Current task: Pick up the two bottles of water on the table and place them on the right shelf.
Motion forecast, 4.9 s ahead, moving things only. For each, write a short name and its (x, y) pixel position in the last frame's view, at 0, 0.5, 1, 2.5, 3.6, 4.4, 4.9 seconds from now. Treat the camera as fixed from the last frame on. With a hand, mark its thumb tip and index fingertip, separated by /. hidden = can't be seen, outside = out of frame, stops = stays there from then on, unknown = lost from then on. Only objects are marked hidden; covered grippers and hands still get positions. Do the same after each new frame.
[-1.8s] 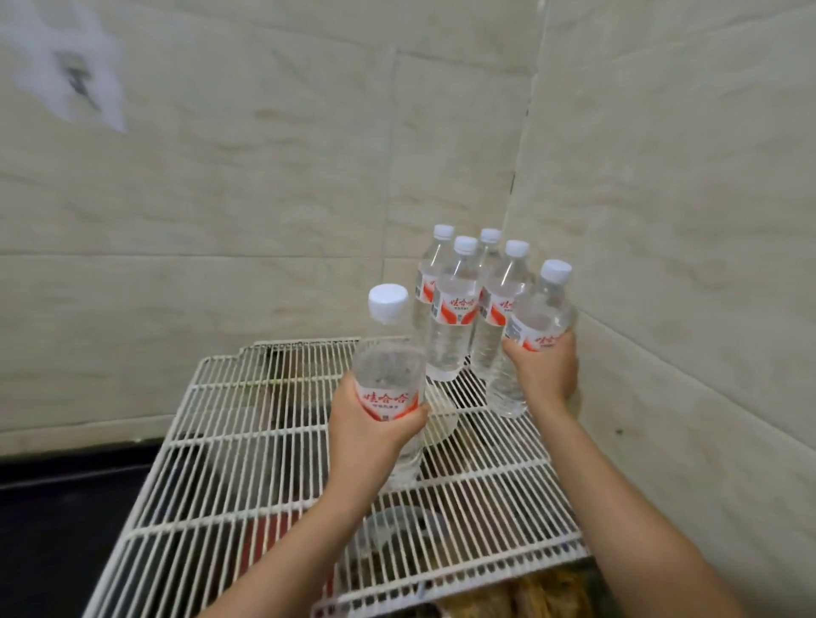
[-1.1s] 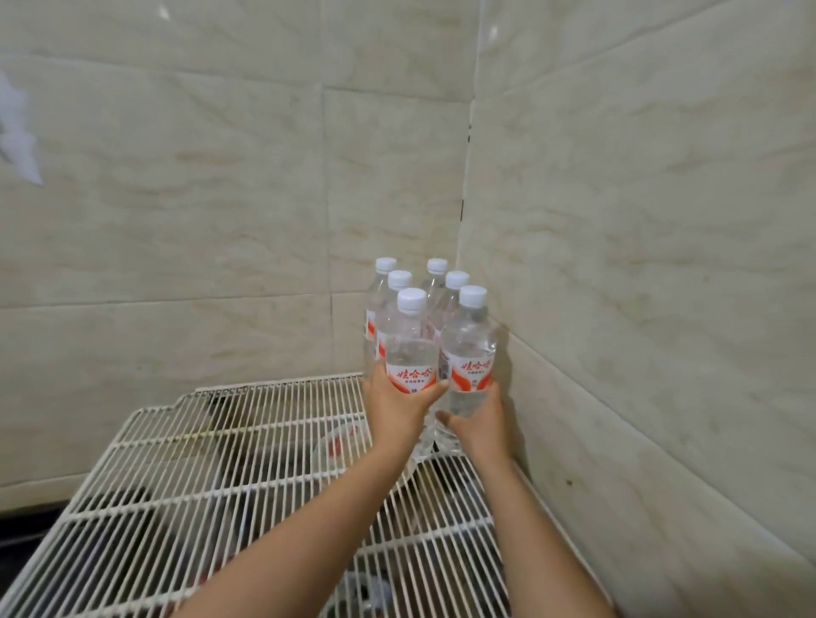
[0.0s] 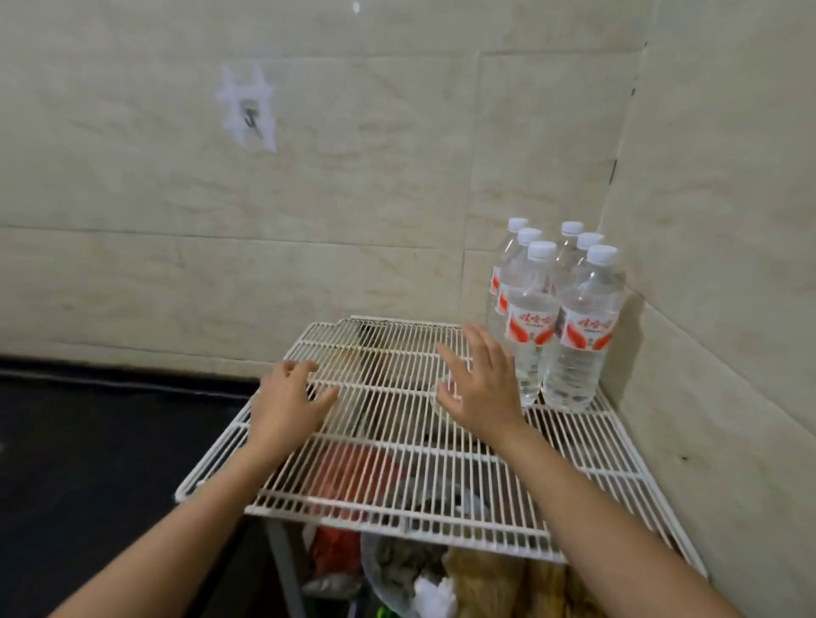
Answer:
left hand: (334, 382)/(314, 363) (4, 495)/outside unknown
right hand: (444, 388)/(442, 345) (242, 469)/(236, 423) outside outside outside outside outside

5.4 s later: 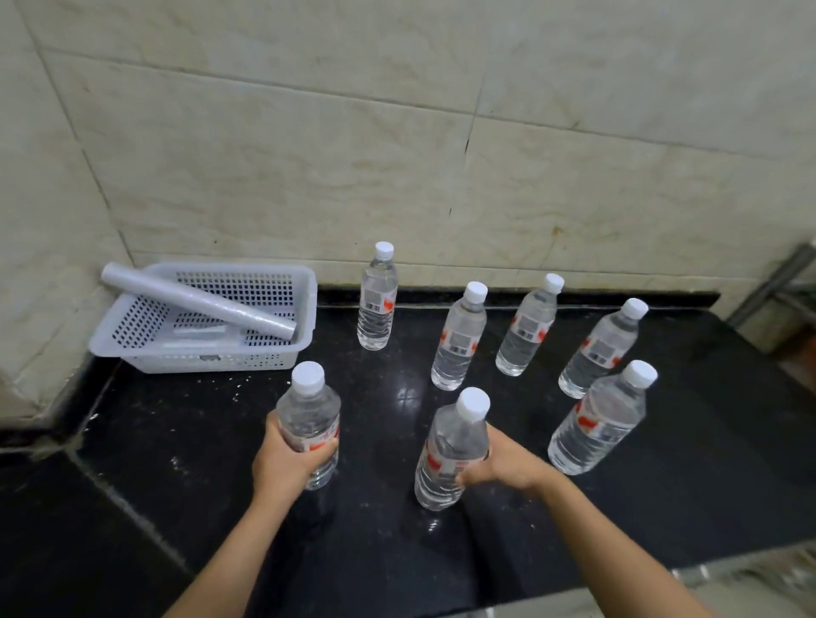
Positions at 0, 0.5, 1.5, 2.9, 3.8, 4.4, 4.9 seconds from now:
clear water bottle with red label: (310, 424) (315, 445) (799, 546) outside outside outside outside
clear water bottle with red label: (451, 451) (455, 447) outside outside outside outside outside
left hand: (337, 444)/(294, 410) (351, 450)/(296, 431) (802, 579)/(783, 509) outside outside outside outside
right hand: (458, 484)/(440, 434) (413, 465)/(477, 423) outside outside outside outside outside

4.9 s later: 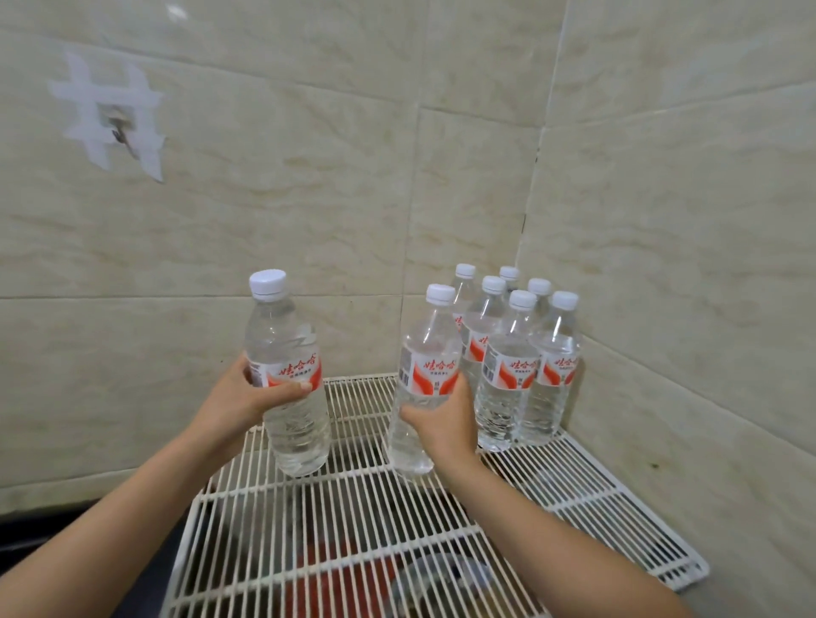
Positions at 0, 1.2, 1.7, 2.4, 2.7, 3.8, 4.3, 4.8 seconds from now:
clear water bottle with red label: (287, 373) (371, 329) (381, 325) stops
clear water bottle with red label: (426, 380) (417, 328) stops
left hand: (312, 390)/(296, 356) (390, 341)/(376, 319) (307, 383)/(272, 354) unknown
right hand: (395, 402)/(429, 372) (424, 407)/(429, 391) (394, 424)/(392, 417) outside unknown

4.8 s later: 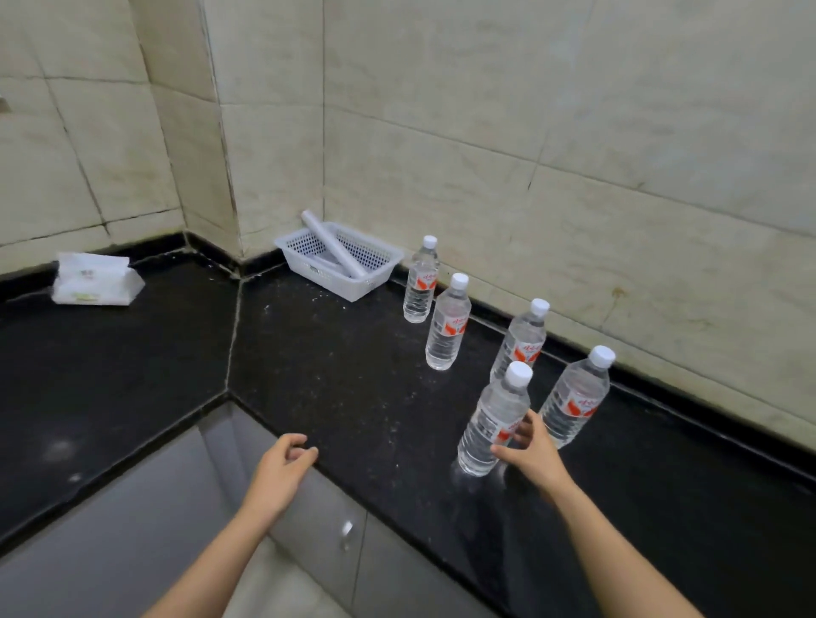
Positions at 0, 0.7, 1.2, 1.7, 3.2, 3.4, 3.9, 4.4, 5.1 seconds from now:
clear water bottle with red label: (493, 420) (480, 398) (486, 403) (484, 410) hidden hidden hidden hidden outside
clear water bottle with red label: (447, 322) (447, 322) (447, 322) (453, 324) outside outside hidden hidden outside
left hand: (312, 450)/(306, 441) (363, 385)/(360, 381) (425, 369)/(414, 351) (460, 337)/(449, 315) outside outside unknown
right hand: (491, 457)/(515, 410) (461, 389)/(486, 376) (467, 385)/(497, 385) (457, 396)/(496, 395) unknown

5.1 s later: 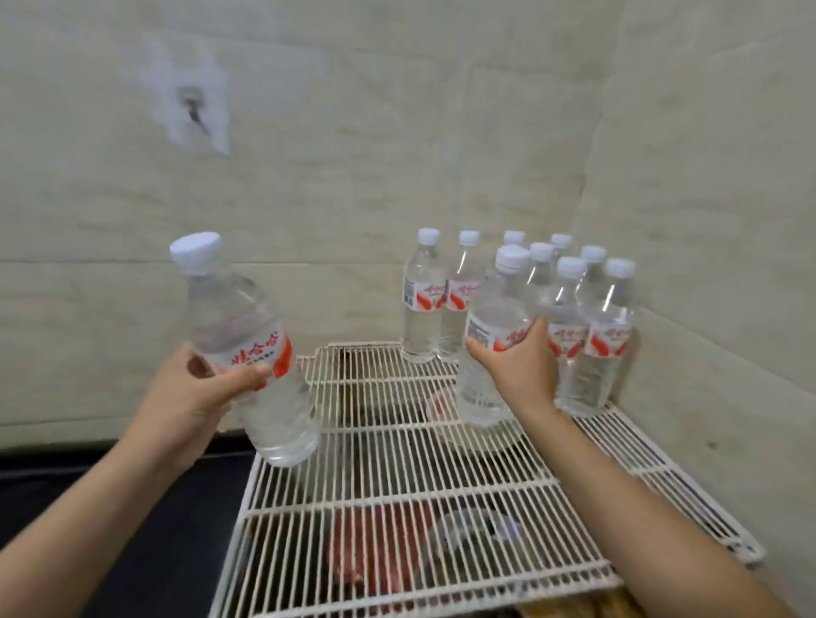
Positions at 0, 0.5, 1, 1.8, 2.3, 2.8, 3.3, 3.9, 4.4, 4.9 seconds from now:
clear water bottle with red label: (495, 336) (476, 314) (476, 316) (476, 316) (476, 316) hidden hidden hidden hidden hidden
clear water bottle with red label: (249, 353) (268, 335) (391, 319) (428, 317) (436, 313) stops
left hand: (266, 374)/(273, 328) (290, 354)/(281, 318) (408, 329)/(394, 307) (439, 336)/(415, 314) (302, 399)/(295, 393) outside unknown
right hand: (461, 337)/(510, 324) (445, 304)/(493, 305) (455, 358)/(484, 342) (469, 376)/(475, 361) (429, 405)/(428, 388) (70, 614)/(72, 556) unknown

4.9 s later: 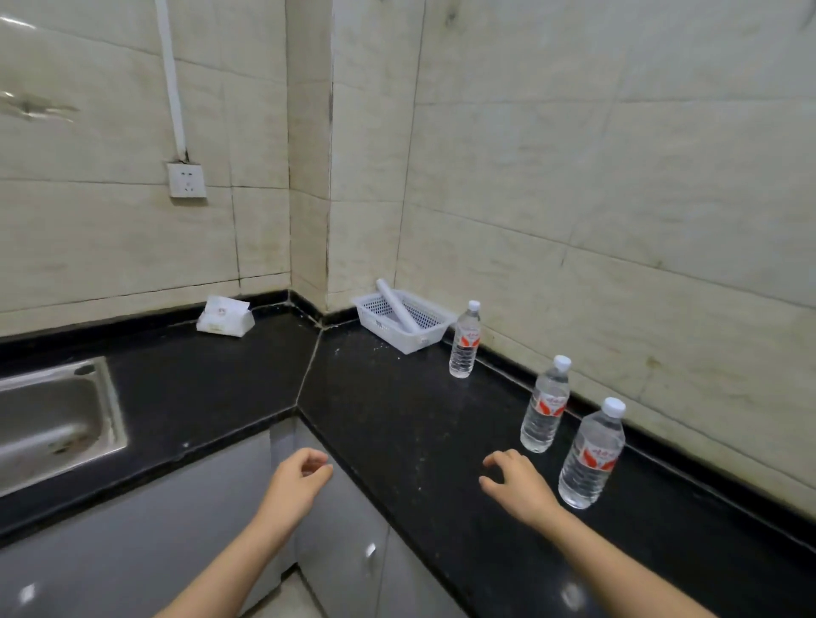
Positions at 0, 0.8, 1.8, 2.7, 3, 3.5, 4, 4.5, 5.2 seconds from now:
clear water bottle with red label: (465, 340) (465, 340) (467, 340) (481, 393) (537, 513) outside hidden hidden hidden
clear water bottle with red label: (546, 405) (546, 405) (536, 401) (515, 476) outside hidden hidden hidden hidden
left hand: (329, 463)/(331, 461) (395, 387)/(396, 385) (466, 350)/(453, 328) (468, 400)/(489, 384) (515, 521)/(556, 510) outside unknown
right hand: (479, 473)/(483, 459) (515, 425)/(543, 424) (519, 386)/(549, 397) (499, 450)/(539, 475) outside unknown

